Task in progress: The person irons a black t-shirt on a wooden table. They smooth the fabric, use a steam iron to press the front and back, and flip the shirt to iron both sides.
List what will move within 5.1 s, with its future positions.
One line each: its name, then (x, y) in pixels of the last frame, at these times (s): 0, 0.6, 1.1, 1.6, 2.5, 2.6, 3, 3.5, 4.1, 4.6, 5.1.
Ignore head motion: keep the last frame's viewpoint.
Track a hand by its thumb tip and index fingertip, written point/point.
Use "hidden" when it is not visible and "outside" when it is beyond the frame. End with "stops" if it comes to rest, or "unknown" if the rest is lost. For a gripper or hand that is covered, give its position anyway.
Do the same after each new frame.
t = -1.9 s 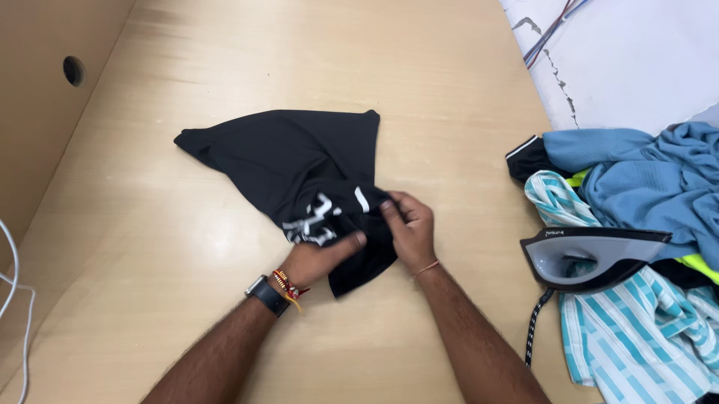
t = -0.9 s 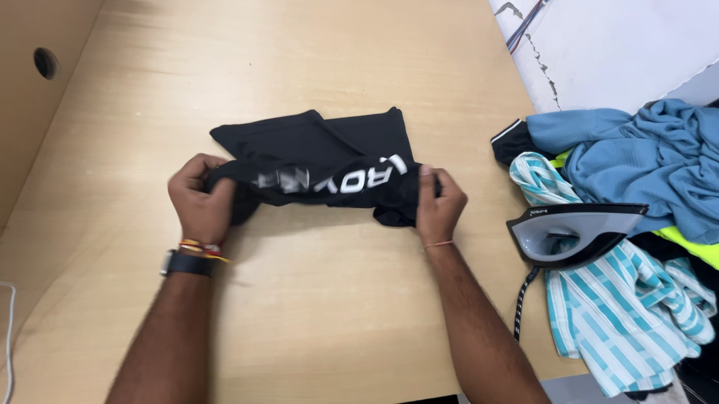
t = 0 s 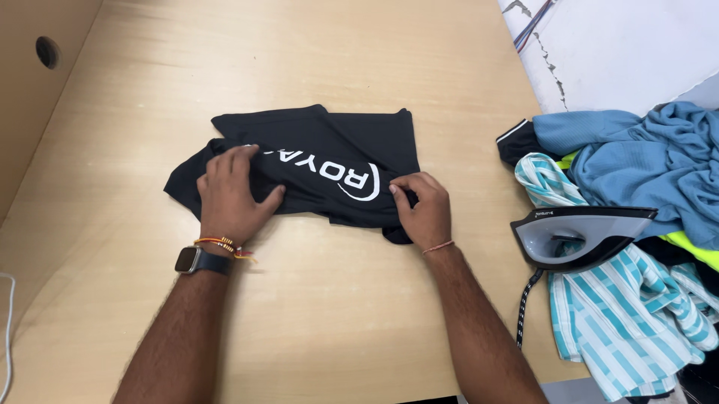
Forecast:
black t-shirt with white logo: (320, 168) (316, 167) (326, 174) (317, 161) (373, 169) (360, 164) (336, 180) (311, 213) (300, 140) (281, 74) (303, 182)
left hand: (279, 191)/(255, 149) (203, 146)/(203, 153) (290, 179)/(271, 172) (248, 166)/(242, 164) (321, 226)/(316, 191) (297, 204)/(282, 171) (292, 218)/(280, 192) (250, 252)/(222, 218) (123, 108)/(135, 79) (66, 89)/(76, 64) (125, 263)/(148, 223)
right hand: (391, 185)/(393, 183) (388, 182)/(396, 185) (415, 169)/(419, 175) (381, 186)/(385, 186) (414, 190)/(438, 202) (391, 192)/(407, 204) (336, 263)/(353, 200) (416, 225)/(416, 204) (454, 77)/(443, 61) (530, 88)/(510, 67) (427, 241)/(421, 202)

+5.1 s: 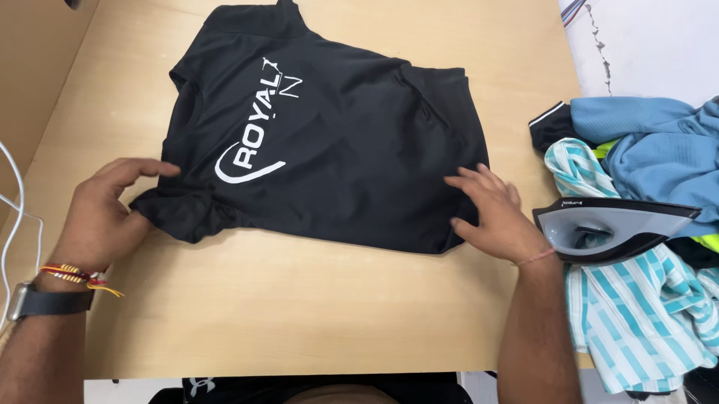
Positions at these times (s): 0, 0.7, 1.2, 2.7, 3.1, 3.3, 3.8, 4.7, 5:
black t-shirt with white logo: (331, 146) (350, 153) (344, 117) (353, 107) (355, 109) stops
left hand: (145, 211)/(169, 173) (269, 168)/(260, 120) (279, 151)/(272, 110) (290, 117)/(276, 75) (290, 151)/(283, 109) (298, 183)/(292, 139) (306, 209)/(303, 164) (303, 201)/(298, 166) (307, 212)/(304, 178)
right hand: (454, 223)/(452, 181) (408, 161)/(443, 129) (421, 139)/(440, 110) (427, 122)/(461, 101) (463, 136)/(496, 126) (478, 152)/(507, 144) (462, 172)/(481, 156) (554, 198)/(566, 190) (583, 239)/(628, 254)

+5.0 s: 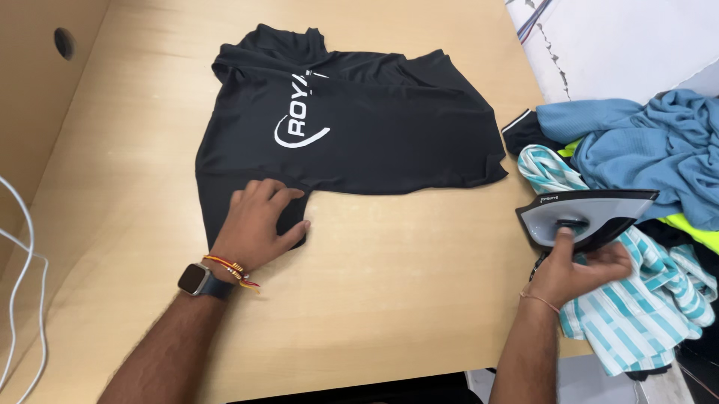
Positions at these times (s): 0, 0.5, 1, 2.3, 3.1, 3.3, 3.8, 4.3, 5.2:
grey and black steam iron: (582, 220) (466, 159) (242, 179) (237, 231) (295, 230) (309, 239) (292, 163) (266, 165) (282, 160)
left hand: (304, 227)/(298, 195) (271, 199)/(267, 188) (157, 141)/(158, 129) (176, 152)/(204, 158) (217, 200)/(199, 156) (213, 206)/(207, 163) (271, 262)/(278, 231) (291, 229)/(293, 196) (301, 252)/(307, 221)
right hand: (569, 228)/(613, 238) (460, 175)/(473, 171) (199, 161)/(222, 149) (197, 234)/(219, 205) (270, 239)/(287, 214) (282, 248)/(292, 219) (259, 150)/(285, 140) (230, 157)/(266, 145) (246, 162)/(272, 135)

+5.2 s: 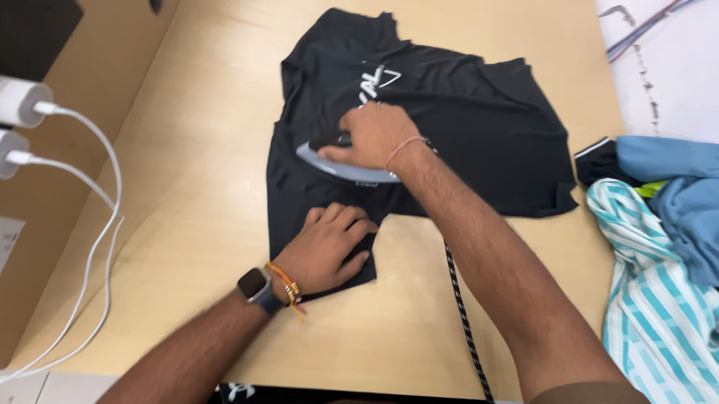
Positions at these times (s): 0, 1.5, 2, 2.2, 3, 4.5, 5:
grey and black steam iron: (354, 159) (353, 160) (355, 155) (359, 162) (365, 138) (370, 130) (429, 194)
left hand: (364, 261)/(374, 229) (343, 215)/(346, 195) (353, 228)/(349, 196) (354, 230)/(346, 198) (361, 233)/(338, 171) (335, 202)/(311, 157) (329, 218)/(302, 163)
right hand: (321, 156)/(348, 131) (320, 148)/(355, 143) (325, 138)/(360, 136) (329, 150)/(357, 129) (341, 123)/(374, 111) (338, 114)/(373, 104) (405, 168)/(437, 166)

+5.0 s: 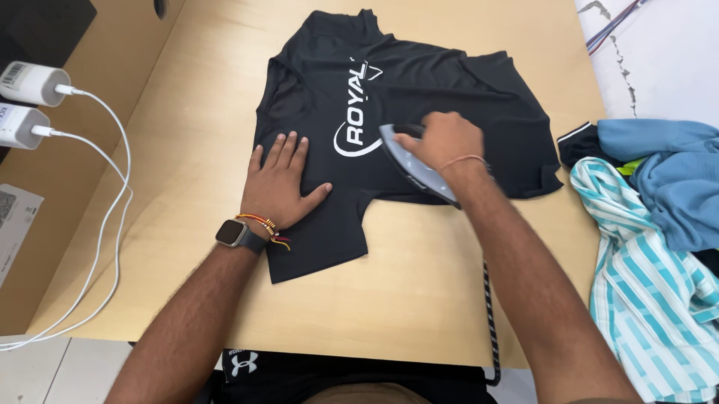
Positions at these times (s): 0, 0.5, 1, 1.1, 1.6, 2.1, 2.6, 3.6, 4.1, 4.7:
black t-shirt with white logo: (395, 129) (398, 128) (394, 137) (386, 142) (364, 151) (359, 157) (360, 143) (363, 146) (353, 165) (358, 165)
grey and black steam iron: (420, 163) (504, 160) (506, 172) (503, 179) (502, 195) (505, 196) (337, 145) (502, 154) (528, 185) (475, 124)
left hand: (327, 187)/(302, 138) (328, 188)/(301, 137) (320, 193)/(294, 140) (310, 198)/(286, 143) (275, 211)/(247, 154) (280, 209)/(242, 156) (300, 140)/(277, 107) (306, 146)/(277, 109) (286, 175)/(249, 136) (333, 104)/(319, 61)
right hand: (397, 138)/(427, 137) (488, 132)/(519, 138) (490, 146)/(519, 148) (486, 153)/(514, 156) (485, 166)/(515, 168) (486, 168)/(518, 176) (312, 128)/(345, 121) (485, 129)/(513, 141) (515, 158)/(545, 168) (461, 94)/(488, 109)

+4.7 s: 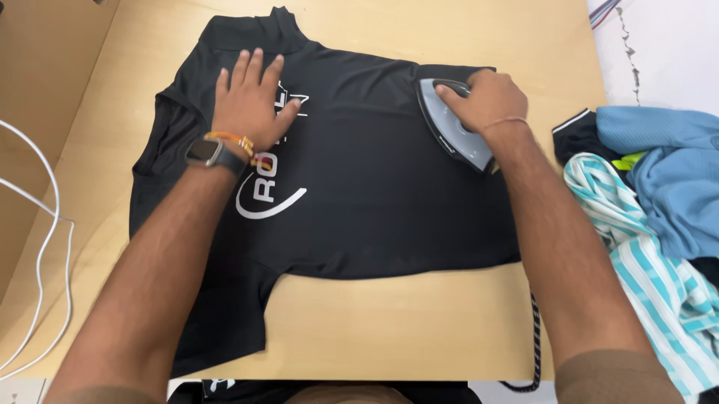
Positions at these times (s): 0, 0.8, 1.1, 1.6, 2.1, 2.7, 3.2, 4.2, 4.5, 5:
black t-shirt with white logo: (326, 174) (331, 154) (320, 163) stops
grey and black steam iron: (455, 121) (488, 95) (472, 93) (345, 154) (484, 176) (494, 168) (491, 167) (424, 175) (481, 173) (496, 202)
left hand: (295, 105)/(276, 56) (276, 74)/(245, 28) (280, 96)/(247, 53) (264, 186)/(243, 142) (270, 190)/(248, 147) (272, 191)/(254, 149) (274, 186)/(253, 144) (289, 173)/(275, 130) stops
right hand: (438, 88)/(469, 104) (480, 58)/(511, 71) (458, 62)/(487, 71) (331, 127)/(327, 107) (480, 148)/(481, 130) (495, 137)/(501, 123) (490, 141)/(494, 123) (417, 157)/(425, 137) (479, 146)/(489, 138) (485, 183)/(498, 176)

